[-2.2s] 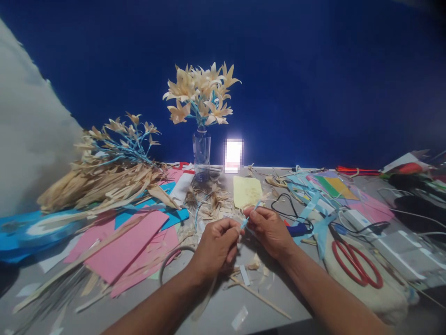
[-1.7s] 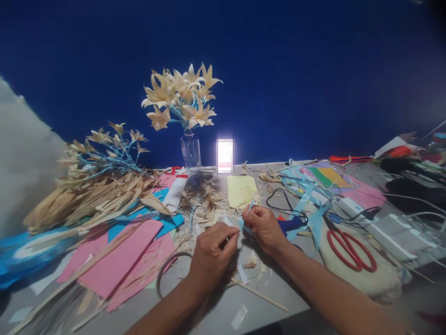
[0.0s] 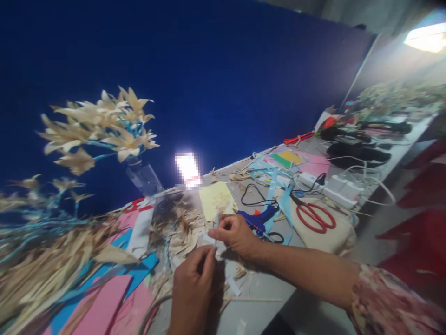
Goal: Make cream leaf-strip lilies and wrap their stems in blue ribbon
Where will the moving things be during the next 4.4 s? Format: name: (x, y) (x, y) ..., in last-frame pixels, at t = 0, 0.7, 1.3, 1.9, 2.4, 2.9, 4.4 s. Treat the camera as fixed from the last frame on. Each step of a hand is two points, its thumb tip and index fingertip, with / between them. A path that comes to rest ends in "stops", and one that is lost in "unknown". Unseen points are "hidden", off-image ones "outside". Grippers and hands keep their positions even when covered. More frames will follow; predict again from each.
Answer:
cream lily with blue-wrapped stem: (219, 219) (216, 225) (221, 217) (206, 219) (205, 220) (208, 221) (211, 223)
dark blue hot glue gun: (259, 220) (259, 220) (259, 220) (253, 224) (249, 235) (232, 259) (233, 259)
left hand: (215, 252)/(217, 255) (212, 245)/(209, 260) (215, 248)/(208, 244) (207, 251)/(200, 246) (206, 250)/(200, 245) (207, 250)/(201, 247) (205, 246)/(204, 246)
right hand: (206, 232)/(222, 240) (211, 232)/(216, 237) (212, 226)/(223, 233) (264, 220)/(254, 218) (265, 233)/(247, 226) (249, 252)/(232, 249) (249, 256)/(238, 253)

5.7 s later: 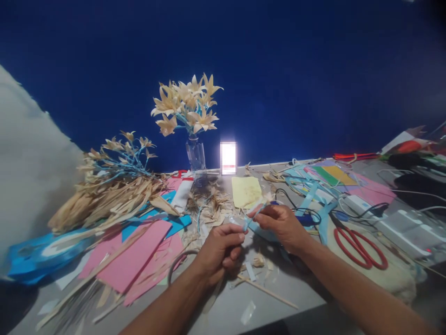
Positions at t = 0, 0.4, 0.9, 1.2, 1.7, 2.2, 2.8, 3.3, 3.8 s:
cream lily with blue-wrapped stem: (255, 211) (254, 207) (254, 205) (261, 210) (254, 209) (242, 197) (249, 200) (254, 197) (254, 199)
light blue ribbon strip: (261, 230) (257, 228) (249, 222) (246, 224) (250, 232) (253, 230) (256, 227) stops
left hand: (247, 237)/(243, 234) (243, 232)/(241, 241) (239, 233)/(242, 240) (242, 225)/(237, 235) (243, 237)/(246, 246) (233, 228)/(238, 233) (234, 223)/(232, 229) (222, 209)/(225, 218) (250, 225)/(250, 235)
right hand: (252, 217)/(251, 223) (250, 213)/(253, 221) (249, 211)/(254, 222) (251, 217)/(246, 221) (245, 218)/(258, 231) (229, 208)/(247, 218) (237, 205)/(241, 216) (250, 200)/(249, 210) (247, 208)/(255, 218)

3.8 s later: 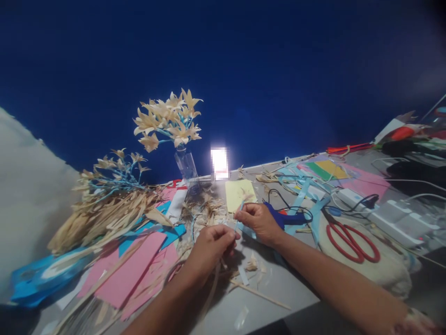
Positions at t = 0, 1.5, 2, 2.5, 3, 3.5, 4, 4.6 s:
cream lily with blue-wrapped stem: (242, 205) (240, 197) (242, 199) (249, 199) (250, 204) (239, 221) (239, 216) (248, 200)
left hand: (238, 231)/(240, 241) (227, 228)/(226, 237) (228, 235)/(230, 243) (223, 229)/(225, 229) (214, 217)/(215, 223) (235, 226)/(231, 233) (235, 214)/(235, 223) (240, 219)/(237, 215)
right hand: (234, 215)/(244, 224) (244, 199)/(239, 207) (238, 207)/(241, 214) (244, 204)/(243, 209) (251, 208)/(244, 208) (243, 222)/(234, 219) (245, 216)/(238, 221) (248, 204)/(245, 212)

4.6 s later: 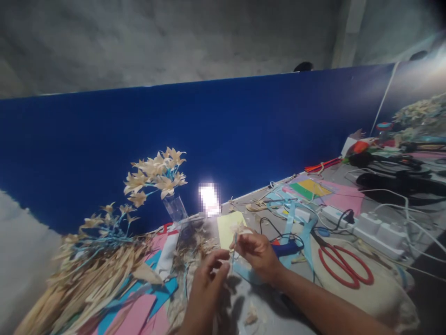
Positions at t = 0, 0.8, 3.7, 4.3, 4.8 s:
cream lily with blue-wrapped stem: (236, 240) (221, 242) hidden (236, 191) (228, 200)
left hand: (230, 263)/(229, 257) (230, 271)/(233, 281) unknown
right hand: (234, 246)/(233, 255) (224, 268)/(226, 268) (214, 281)/(209, 283) (240, 208)/(244, 211) (230, 226)/(233, 223)

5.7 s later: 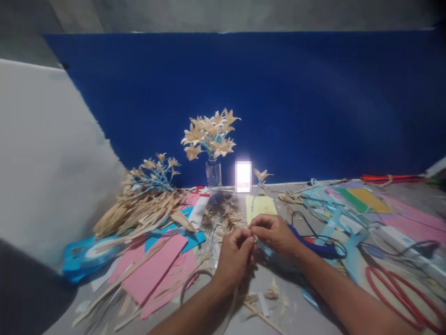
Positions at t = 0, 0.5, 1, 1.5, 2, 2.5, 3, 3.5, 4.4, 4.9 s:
cream lily with blue-wrapped stem: (254, 197) (311, 160) (295, 173) (283, 176) (283, 174) (276, 179) (263, 186) (252, 201) (243, 208) (251, 212)
cream lily sprig with blue stem: (213, 237) (213, 237) (213, 237) (213, 237) (213, 237) (213, 237) (215, 219) (227, 210) (232, 213) (231, 221)
left hand: (256, 237)/(254, 245) (258, 238)/(257, 251) (263, 242)/(258, 255) (263, 243)/(259, 256) (259, 247)/(263, 251) (254, 246)/(260, 249) (215, 229)/(215, 232) (243, 222)/(235, 223) (248, 227)/(241, 229) (247, 229)/(245, 238)
right hand: (250, 230)/(251, 229) (290, 181)/(291, 185) (292, 186)/(294, 184) (285, 195)/(288, 192) (285, 196)/(288, 200) (286, 190)/(285, 190) (274, 206)/(273, 208) (258, 235)/(257, 240) (256, 245)/(253, 251) (255, 248)/(252, 253)

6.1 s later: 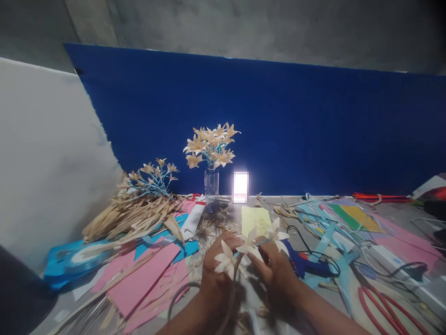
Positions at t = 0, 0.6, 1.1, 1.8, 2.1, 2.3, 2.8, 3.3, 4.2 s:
cream lily with blue-wrapped stem: (265, 239) (265, 237) (256, 231) (246, 225) (245, 226) (245, 226) (244, 226) (242, 230) (255, 238)
cream lily sprig with blue stem: (236, 253) (236, 256) (229, 242) (225, 232) (225, 232) (225, 231) (224, 231) (225, 231) (236, 236)
left hand: (241, 251)/(247, 254) (243, 254)/(246, 254) (244, 247)/(243, 246) (243, 243)/(243, 249) (243, 243)/(242, 246) (244, 244)/(240, 248) (245, 243)/(239, 247) (243, 244)/(241, 247) (250, 250)/(245, 254)

